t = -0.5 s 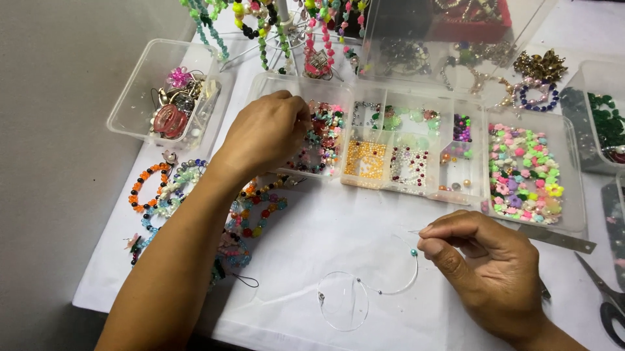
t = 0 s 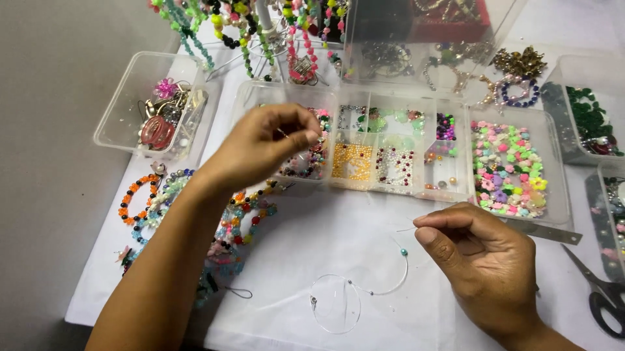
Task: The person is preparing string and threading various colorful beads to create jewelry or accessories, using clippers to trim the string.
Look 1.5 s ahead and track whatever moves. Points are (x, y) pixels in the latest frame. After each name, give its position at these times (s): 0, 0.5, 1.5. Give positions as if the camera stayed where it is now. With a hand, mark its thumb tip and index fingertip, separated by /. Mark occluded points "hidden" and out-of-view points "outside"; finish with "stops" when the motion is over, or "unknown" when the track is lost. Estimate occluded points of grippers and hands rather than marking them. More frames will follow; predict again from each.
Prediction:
small dark bead: hidden (400, 224) (410, 237)
left hand: (316, 139)/(318, 145) (398, 221)/(401, 226) (402, 231)/(406, 233)
right hand: (421, 232)/(422, 227) (429, 242)/(430, 240) (418, 245)/(422, 244)

